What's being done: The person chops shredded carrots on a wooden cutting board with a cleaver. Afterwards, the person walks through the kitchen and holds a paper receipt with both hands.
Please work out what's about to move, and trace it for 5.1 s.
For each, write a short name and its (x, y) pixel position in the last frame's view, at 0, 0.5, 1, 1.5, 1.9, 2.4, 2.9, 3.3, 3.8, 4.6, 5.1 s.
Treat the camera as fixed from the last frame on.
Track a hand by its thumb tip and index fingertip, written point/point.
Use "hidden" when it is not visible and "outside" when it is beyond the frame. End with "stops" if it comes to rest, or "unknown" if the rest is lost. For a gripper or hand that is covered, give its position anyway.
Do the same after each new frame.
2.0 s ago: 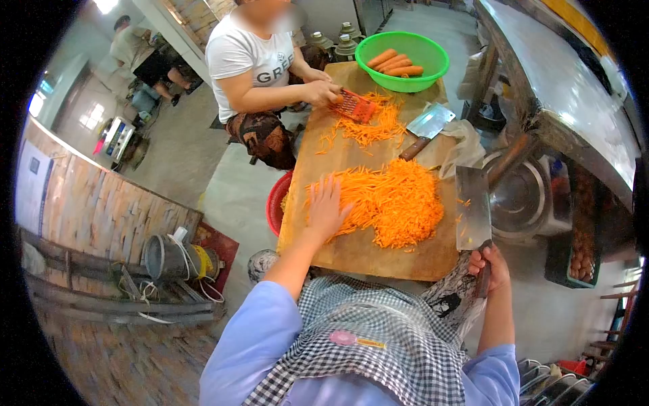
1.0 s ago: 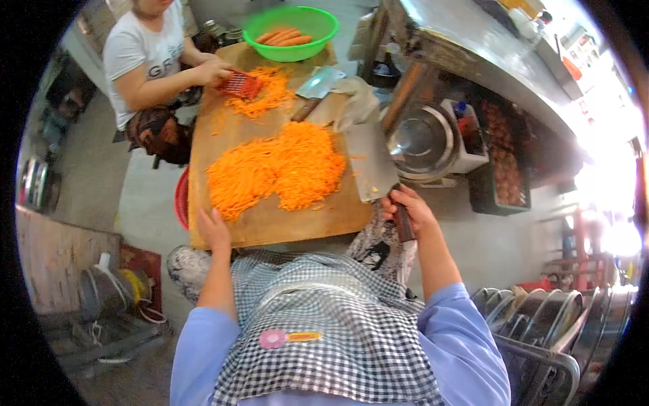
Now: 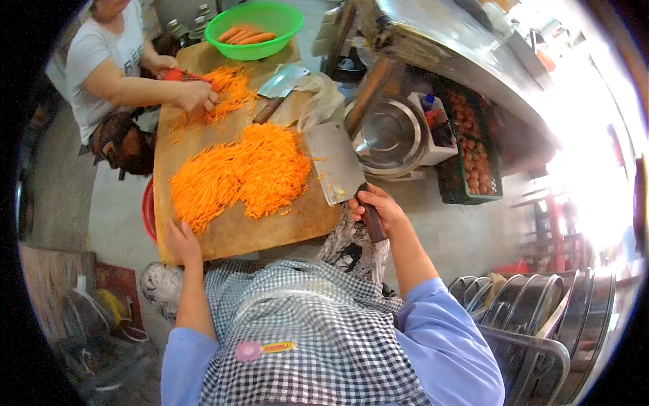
steel cleaver with dark wooden handle: (340, 174) (279, 171) (267, 186) (267, 186) (267, 186) (267, 186) (267, 186) (267, 186) (272, 177) (288, 174) (277, 185)
right hand: (361, 193)/(357, 191) (303, 211)/(300, 184) (297, 250)/(301, 219) unknown

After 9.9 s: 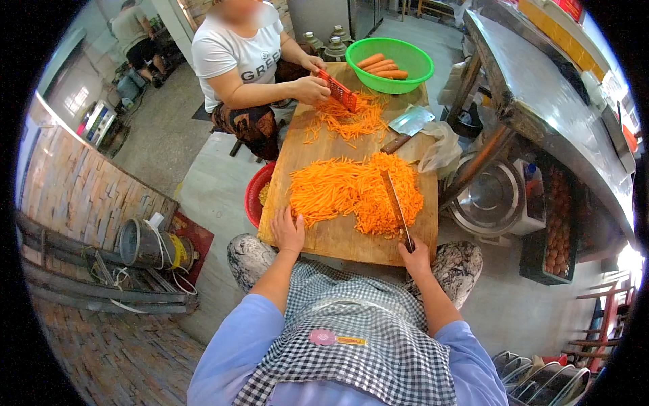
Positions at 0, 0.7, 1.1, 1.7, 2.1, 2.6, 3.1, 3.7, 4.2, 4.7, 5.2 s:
steel cleaver with dark wooden handle: (396, 207) (395, 207) (396, 207) (398, 206) (398, 205) (405, 204) (412, 201) (406, 195) (397, 188) (378, 171) (367, 170)
left hand: (300, 216)/(288, 207) (301, 216)/(288, 207) (300, 217)/(288, 206) (300, 216)/(288, 207) (299, 215)/(287, 206) (301, 216)/(287, 205) (360, 199)/(360, 173) (365, 193)/(365, 156) (366, 174)/(358, 159) (366, 184)/(357, 159) (363, 189)/(351, 160)
right hand: (399, 246)/(404, 236) (399, 245)/(404, 235) (399, 245)/(405, 234) (400, 244)/(406, 243) (400, 241)/(406, 246) (399, 239)/(404, 242) (402, 236)/(406, 236) (399, 228)/(401, 232) (393, 222)/(396, 226) (378, 202)/(386, 201) (368, 196)/(375, 195)

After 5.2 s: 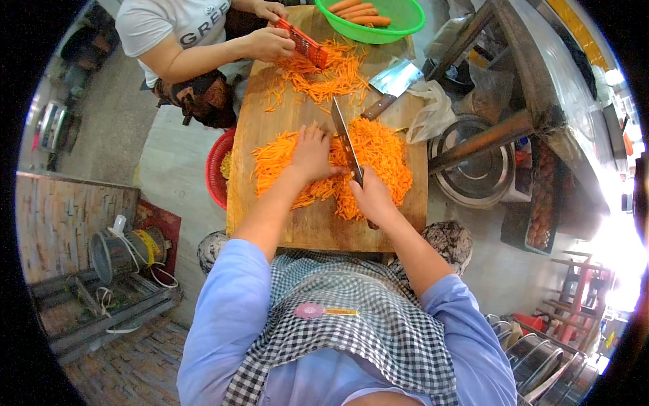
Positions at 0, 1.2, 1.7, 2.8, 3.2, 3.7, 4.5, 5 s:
steel cleaver with dark wooden handle: (349, 150) (408, 152) (406, 150) stops
left hand: (343, 168)/(326, 131) (352, 160)/(349, 126) (331, 127)/(338, 113) (338, 147)/(330, 131) (347, 168)/(334, 136) (339, 170)/(339, 140) (354, 162)/(359, 140) (341, 163)/(340, 158)
right hand: (352, 182)/(360, 180) (409, 200)/(415, 186) (408, 197)/(413, 188) (403, 193)/(406, 185) stops

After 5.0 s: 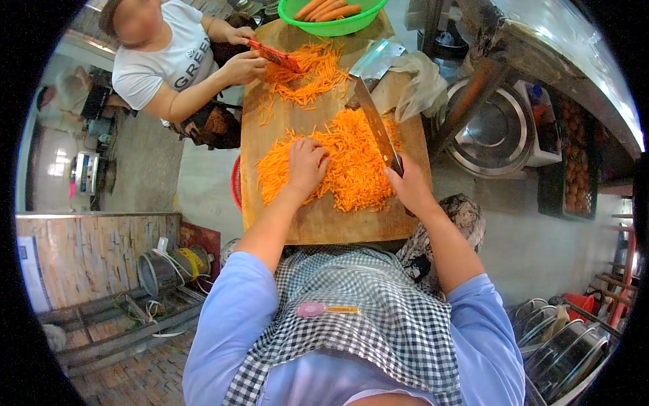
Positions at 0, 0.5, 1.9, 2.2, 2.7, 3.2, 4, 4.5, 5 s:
steel cleaver with dark wooden handle: (379, 131) (379, 133) (351, 142) (330, 142) (335, 138) (325, 144) (325, 148) (325, 143) (319, 147)
left hand: (326, 158)/(324, 153) (320, 136)/(310, 119) (334, 167)/(318, 134) (332, 164)/(315, 136) (332, 174)/(313, 132) (325, 181)/(311, 136) (327, 172)/(311, 146) (328, 171)/(311, 145) (327, 176)/(310, 142)
right hand: (386, 172)/(393, 162) (386, 173)/(393, 165) (361, 181)/(364, 173) (340, 178)/(348, 170) (343, 170)/(350, 164) (339, 180)/(346, 173) (339, 182)/(347, 175) (337, 178)/(344, 172) (329, 176)/(336, 172)

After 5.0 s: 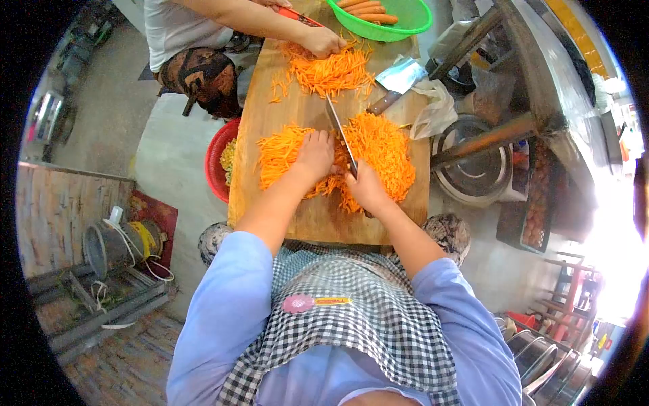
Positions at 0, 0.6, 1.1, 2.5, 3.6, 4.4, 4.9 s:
steel cleaver with dark wooden handle: (343, 143) (338, 143) (352, 142) (341, 150) (339, 148) (333, 152) (325, 147)
left hand: (337, 173)/(327, 134) (329, 170)/(319, 137) (339, 167)/(326, 119) (330, 171)/(316, 133) (327, 173)/(309, 129) (322, 173)/(305, 134) (321, 171)/(305, 133)
right hand: (346, 174)/(354, 172) (345, 179)/(352, 173) (351, 181)/(359, 174) (345, 185)/(353, 182) (343, 186)/(351, 181) (341, 190)/(349, 184) (335, 181)/(341, 177)

